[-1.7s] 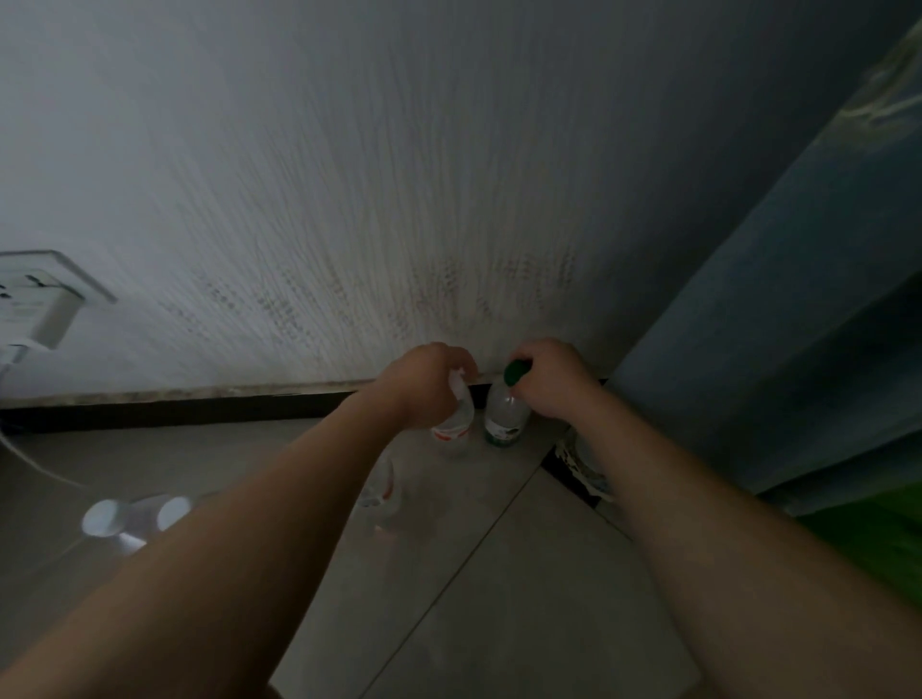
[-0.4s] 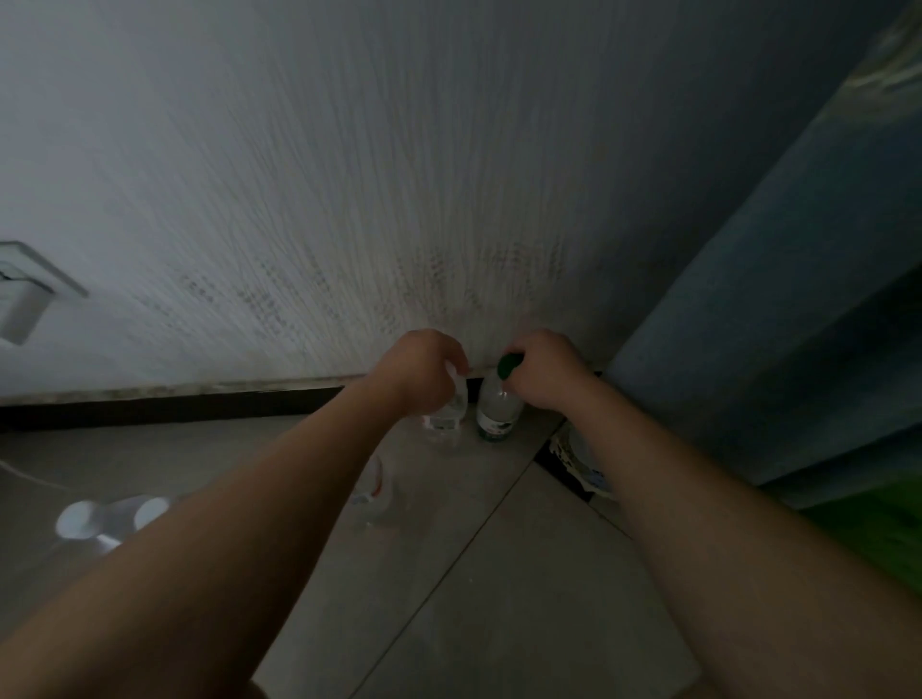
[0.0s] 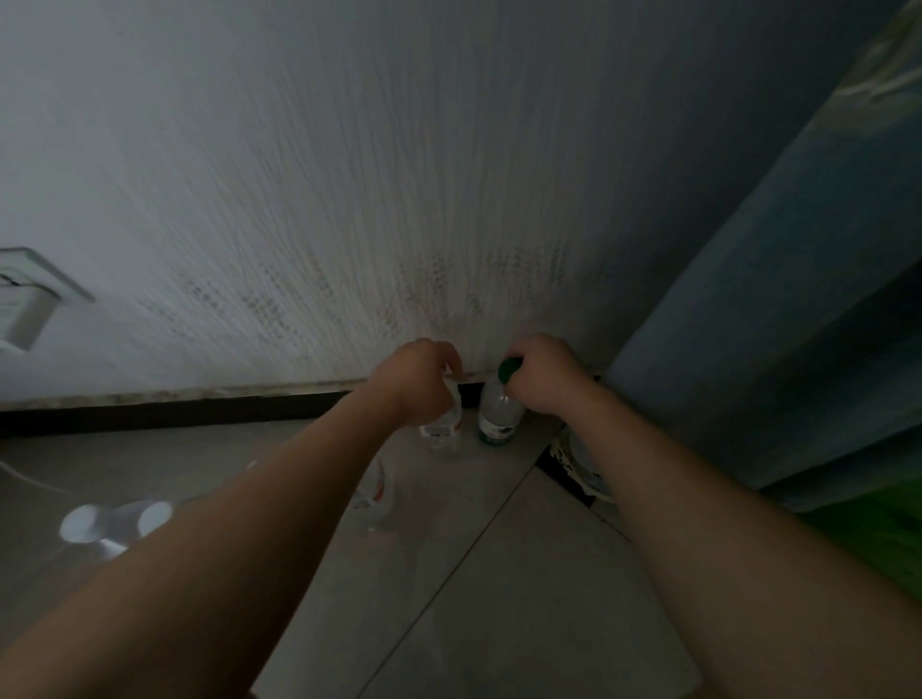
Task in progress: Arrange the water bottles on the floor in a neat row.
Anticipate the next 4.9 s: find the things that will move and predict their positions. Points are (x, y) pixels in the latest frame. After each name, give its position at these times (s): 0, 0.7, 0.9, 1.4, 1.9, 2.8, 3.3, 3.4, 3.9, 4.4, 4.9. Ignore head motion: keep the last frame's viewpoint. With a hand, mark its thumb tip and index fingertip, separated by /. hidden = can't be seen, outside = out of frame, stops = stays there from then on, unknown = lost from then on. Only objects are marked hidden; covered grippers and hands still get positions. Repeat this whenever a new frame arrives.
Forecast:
white-capped bottle with red label: (442, 417) (447, 412) (448, 406) (461, 400) (462, 397) (460, 397) (440, 396) stops
white-capped bottle with red label: (372, 491) (372, 491) (372, 491) (372, 491) (372, 491) (372, 491) (372, 491) (372, 491) (372, 491) (352, 485) (351, 479)
left hand: (442, 397)/(456, 367) (454, 384)/(440, 365) (453, 375)/(450, 357) (466, 370)/(466, 350) (464, 380)/(464, 355) (466, 382)/(448, 331) (418, 372)/(397, 314) (400, 376)/(379, 317) (310, 411)/(295, 363) (288, 487)/(276, 456) (289, 467)/(283, 445)
right hand: (512, 382)/(509, 372) (511, 381)/(510, 368) (510, 375)/(509, 364) (511, 366)/(510, 359) (507, 367)/(505, 350) (512, 370)/(524, 327) (480, 352)/(488, 290) (460, 357)/(470, 288) (339, 439)/(325, 375) (330, 481)/(319, 451) (332, 451)/(320, 447)

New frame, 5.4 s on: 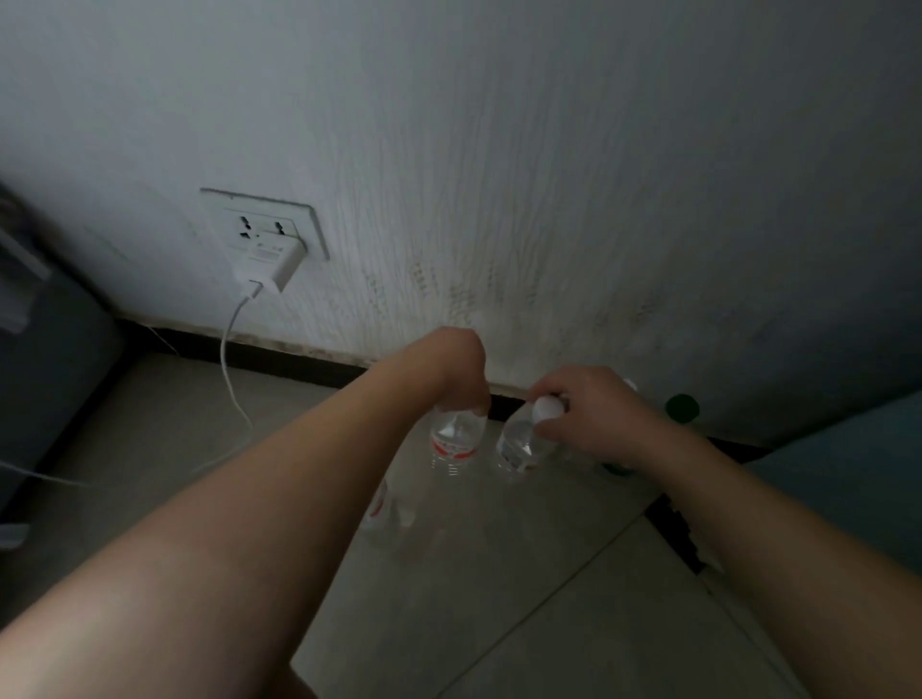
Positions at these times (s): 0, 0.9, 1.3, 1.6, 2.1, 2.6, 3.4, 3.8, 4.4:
white-capped bottle with red label: (524, 438) (534, 412) (538, 417) (538, 415) (546, 415) (552, 417) stops
white-capped bottle with red label: (457, 434) (481, 416) (478, 414) (480, 416) (497, 414) (506, 413) (510, 412) stops
left hand: (485, 404)/(465, 394) (509, 384)/(491, 372) (501, 382)/(483, 376) (505, 384)/(487, 382) (521, 382)/(504, 379) (529, 381)/(514, 376) (536, 383)/(517, 375) (540, 379)/(517, 370) (543, 377)/(520, 368)
right hand: (539, 421)/(529, 399) (540, 379)/(547, 369) (544, 390)/(547, 379) (545, 391)/(550, 386) (550, 384)/(562, 386) (556, 383)/(566, 387) (557, 384)/(567, 381) stops

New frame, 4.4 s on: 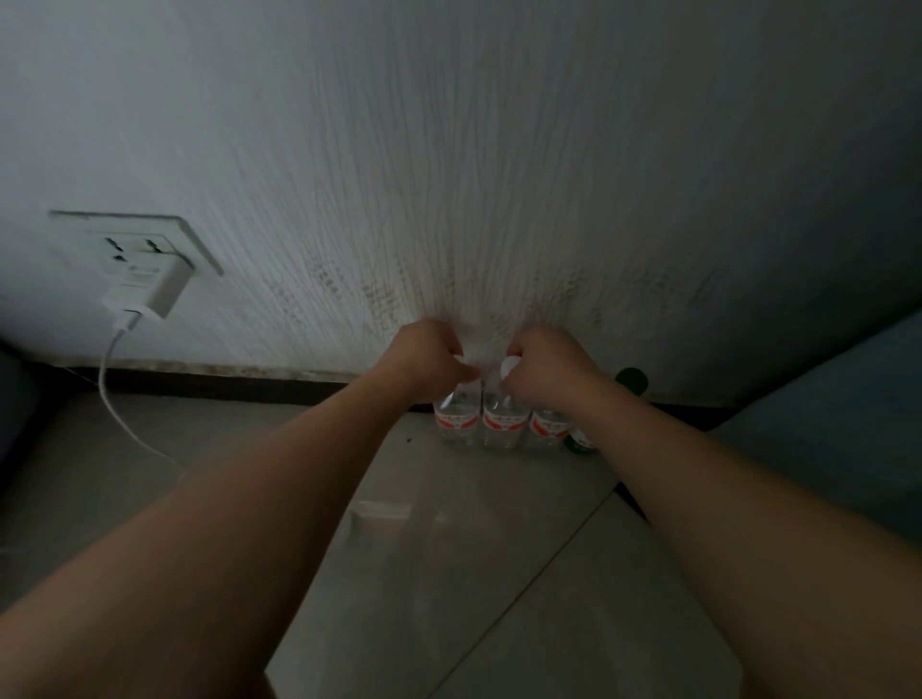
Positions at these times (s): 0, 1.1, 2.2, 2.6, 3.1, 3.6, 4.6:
white-capped bottle with red label: (504, 406) (513, 411) (474, 423) stops
white-capped bottle with red label: (458, 406) (462, 408) (432, 422) stops
white-capped bottle with red label: hidden (314, 513) (314, 513) (314, 513) (314, 513) (312, 511) (383, 444)
white-capped bottle with red label: hidden hidden (231, 525) (231, 525) (231, 525) (228, 523) (302, 456)
left hand: (481, 368)/(458, 361) (482, 379)/(446, 357) (396, 383)/(366, 354) (324, 419)/(294, 404) (245, 472)/(194, 469) (221, 497)/(218, 484) (295, 440)/(302, 418)
right hand: (502, 377)/(511, 366) (499, 379)/(511, 352) (431, 389)/(437, 324) (349, 442)/(340, 379) (248, 523)/(258, 459) (248, 520)/(237, 494) (349, 444)/(336, 417)

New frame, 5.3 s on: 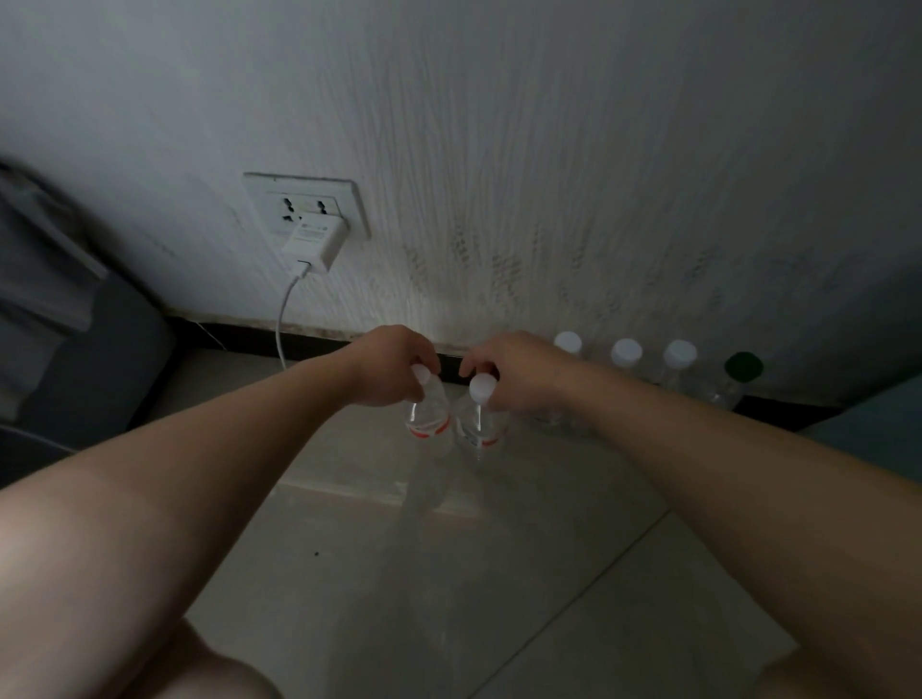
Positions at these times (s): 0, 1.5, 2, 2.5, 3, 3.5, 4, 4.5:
white-capped bottle with red label: (483, 417) (493, 405) (492, 404) (492, 401) (491, 403) (500, 383) (508, 376) (510, 374)
white-capped bottle with red label: (428, 411) (438, 405) (438, 411) (438, 401) (442, 401) (453, 382) (463, 373) (465, 371)
left hand: (421, 391)/(435, 367) (435, 399)/(442, 364) (458, 368)/(420, 375) (442, 383)/(442, 365) (443, 388)/(451, 360) (453, 360)/(460, 331) (460, 346)/(471, 324) (463, 344)/(476, 323)
right hand: (488, 391)/(460, 371) (492, 389)/(479, 372) (492, 387)/(480, 367) (488, 385)/(477, 359) (490, 385)/(479, 363) (502, 348)/(494, 345) (508, 338)/(503, 331) (510, 340)/(508, 335)

